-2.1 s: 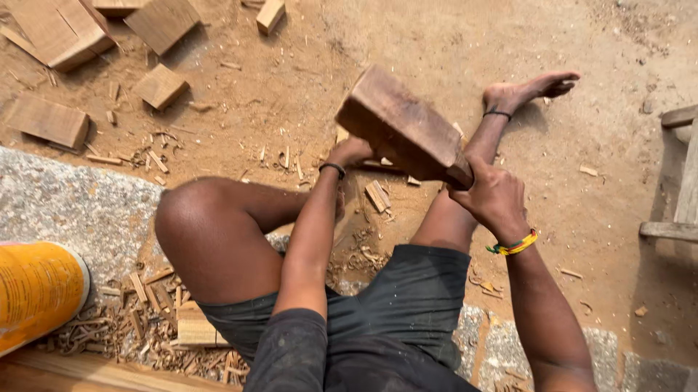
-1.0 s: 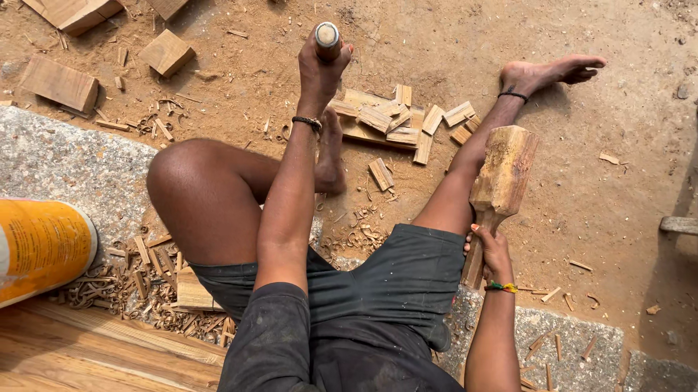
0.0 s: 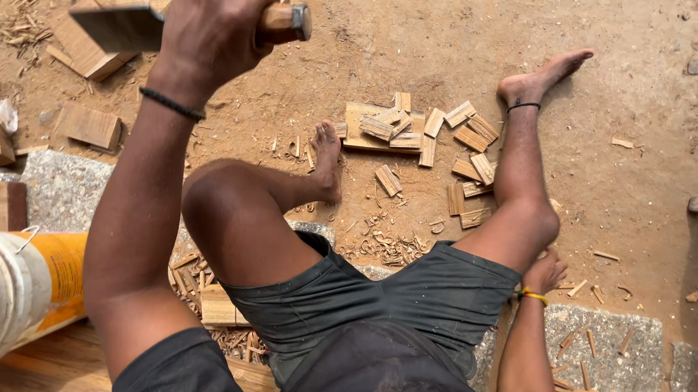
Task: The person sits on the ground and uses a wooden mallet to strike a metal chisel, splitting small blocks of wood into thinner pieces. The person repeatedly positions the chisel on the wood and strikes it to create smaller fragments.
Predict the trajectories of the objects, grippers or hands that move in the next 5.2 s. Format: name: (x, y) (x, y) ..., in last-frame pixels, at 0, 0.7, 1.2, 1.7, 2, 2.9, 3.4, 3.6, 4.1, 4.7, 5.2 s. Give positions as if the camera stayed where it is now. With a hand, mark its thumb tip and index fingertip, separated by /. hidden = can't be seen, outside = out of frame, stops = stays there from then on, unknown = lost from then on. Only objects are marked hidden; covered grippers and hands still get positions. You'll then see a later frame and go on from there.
chisel with wooden handle: (202, 26) (209, 15) (187, 16) (194, 29) (194, 36) (180, 20) (142, 6) (143, 22) (157, 56) (331, 19) (387, 70)
small split wood piece: (337, 130) (337, 130) (337, 130) (337, 130) (337, 130) (330, 115) (373, 140) (405, 146) (462, 136) hidden hidden
small split wood piece: (402, 102) (402, 102) (402, 102) (390, 94) (411, 100) hidden hidden hidden hidden hidden hidden
bunch of split wood pieces: (387, 126) (387, 126) (439, 123) (450, 141) stops
left hand: (263, 40)/(258, 16) (242, 22)/(213, 1) (219, 18)/(188, 2) (220, 31)/(195, 11) (218, 35)/(190, 10) (209, 21)/outside (175, 18)/outside (169, 41)/(140, 17) (181, 71)/(154, 53) (361, 53)/(331, 3) (396, 57)/(372, 11)
right hand: (541, 244)/(543, 241) (452, 99)/(466, 78) (427, 127)/(423, 122) (381, 102)/(395, 80) (414, 102)/(417, 99) (332, 122)/(332, 105) (381, 137)/(373, 144) (410, 148)/(402, 152) (422, 163)/(414, 161) (322, 125)/(345, 66) (374, 134)/(368, 135)

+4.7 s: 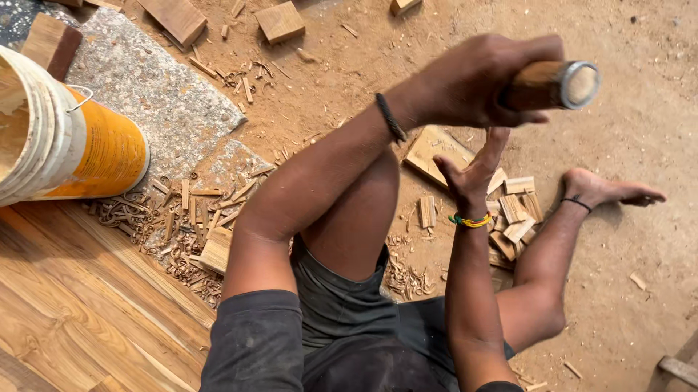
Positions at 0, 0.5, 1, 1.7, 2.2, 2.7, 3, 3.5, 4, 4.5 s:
chisel with wooden handle: (534, 87) (519, 132) (553, 224) hidden hidden (504, 219) (503, 234) (537, 211) (558, 222) (564, 194)
wooden block with saw cut: (217, 250) (217, 250) (217, 250) (239, 266) (263, 223) (391, 114) (485, 146) (460, 161) (471, 151) (473, 157)
left hand: (539, 129)/(547, 75) (545, 131)/(550, 80) (411, 152)/(404, 152) (239, 288)/(244, 228) (254, 249)/(247, 206) (368, 148)/(368, 98) (459, 155)/(460, 134) (450, 168)/(446, 152) (453, 154)/(446, 153) (447, 170)/(455, 148)
right hand: (437, 153)/(491, 114) (462, 174)/(456, 171) (641, 185)/(637, 187) (508, 193)/(496, 184) (485, 211)/(471, 203) (478, 230)/(474, 230) (479, 241)/(471, 241) (497, 225)/(492, 227) (506, 230)/(517, 235) (515, 216)/(509, 217)

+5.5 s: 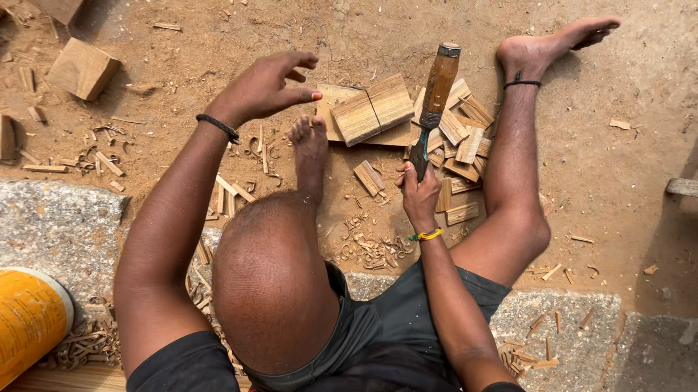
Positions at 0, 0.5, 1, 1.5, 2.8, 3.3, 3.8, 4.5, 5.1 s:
wooden mallet: hidden (547, 225) (547, 225) (547, 225) hidden hidden (531, 205) (676, 267) (489, 133)
chisel with wooden handle: (432, 114) (392, 130) (457, 161) (425, 67) (396, 108) (397, 104) (398, 92) (404, 76) (411, 71)
left hand: (322, 97)/(316, 56) (376, 164)/(397, 85) (462, 186)/(468, 159) (451, 76)/(449, 66) (416, 114)/(412, 101) (418, 121)/(411, 103) (416, 106)/(408, 77) (424, 100)/(420, 69) (428, 94)/(429, 65)
right hand: (410, 163)/(405, 168) (393, 172)/(405, 156) (388, 175)/(406, 152) (591, 230)/(587, 226) (553, 227)/(537, 225) (535, 63)/(534, 66) (453, 239)/(456, 242) (595, 256)/(624, 246) (458, 206)/(478, 188)

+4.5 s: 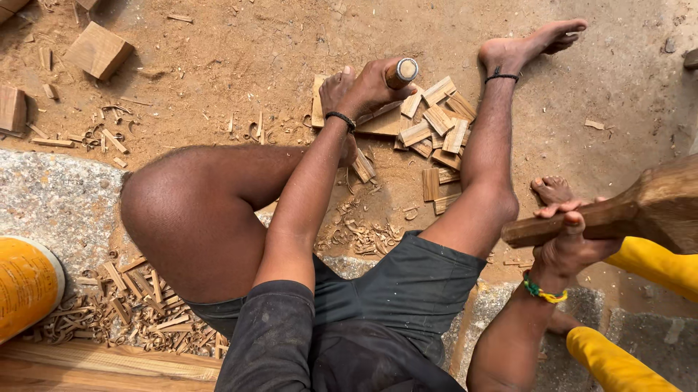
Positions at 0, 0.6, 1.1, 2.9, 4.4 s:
wooden mallet: (643, 209) (472, 117) (647, 254) hidden (641, 232)
chisel with wooden handle: (396, 77) (402, 72) (406, 81) (404, 90) (388, 69)
left hand: (415, 97)/(410, 72) (418, 91)/(418, 68) (421, 95)/(415, 77) (419, 109)/(417, 90) (406, 89)/(401, 76)
right hand: (572, 209)/(599, 202) (450, 188)/(468, 171) (546, 232)/(575, 233) unknown

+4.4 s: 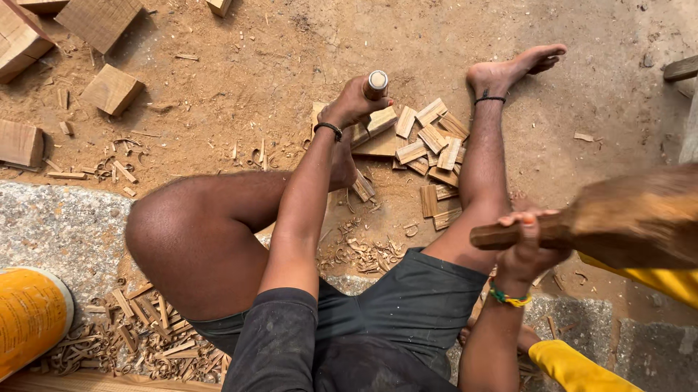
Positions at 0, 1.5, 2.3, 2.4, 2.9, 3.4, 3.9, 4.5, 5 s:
wooden mallet: (616, 221) hidden (446, 157) (469, 154) (590, 156) (436, 96) (501, 177) (581, 186) (577, 142)
chisel with wooden handle: (374, 90) (382, 107) (394, 159) (397, 171) (373, 107) (373, 116) (372, 83) (351, 60) (353, 67)
left hand: (392, 108)/(386, 97) (395, 122)/(393, 107) (406, 171)/(408, 162) (410, 184)/(413, 179) (389, 123)/(380, 108) (386, 128)/(380, 109) (389, 90)/(379, 83) (375, 66)/(366, 61) (375, 74)/(366, 69)

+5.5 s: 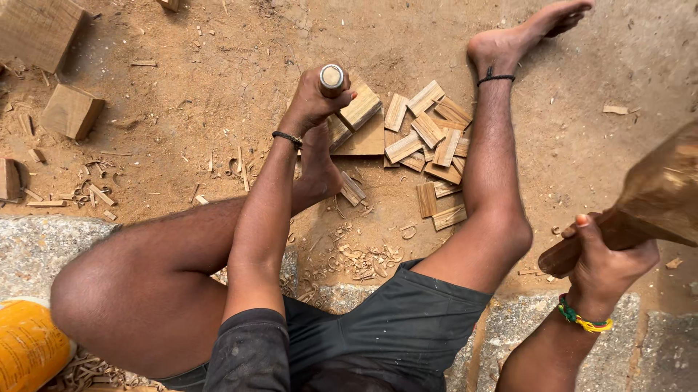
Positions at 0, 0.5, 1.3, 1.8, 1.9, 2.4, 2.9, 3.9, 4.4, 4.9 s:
wooden mallet: (654, 201) (685, 221) (459, 86) (366, 126) (380, 120) (562, 194) (503, 264) hidden hidden hidden
chisel with wooden handle: (333, 85) (351, 95) (340, 109) (335, 94) (335, 91) (330, 75) (274, 52) (206, 100) (215, 96) (227, 92)
wooden block with saw cut: (351, 113) (351, 113) (351, 113) (351, 113) (351, 113) (351, 113) (351, 113) (323, 148) (322, 154) (341, 146)
left hand: (357, 97)/(345, 91) (371, 105)/(361, 96) (362, 119)/(354, 109) (349, 121)/(341, 122) (351, 118)/(345, 121) (356, 73)/(343, 69) (301, 48)/(282, 40) (231, 78)/(219, 87) (236, 75)/(225, 83) (246, 84)/(234, 91)
right hand: (582, 215)/(606, 219) outside (442, 182)/(465, 165) (433, 184)/(446, 159) (435, 190)/(456, 168) (532, 259)/(556, 255) (481, 291)/(495, 295) (327, 169)/(350, 144) (325, 179)/(339, 159) (347, 184)/(351, 180)

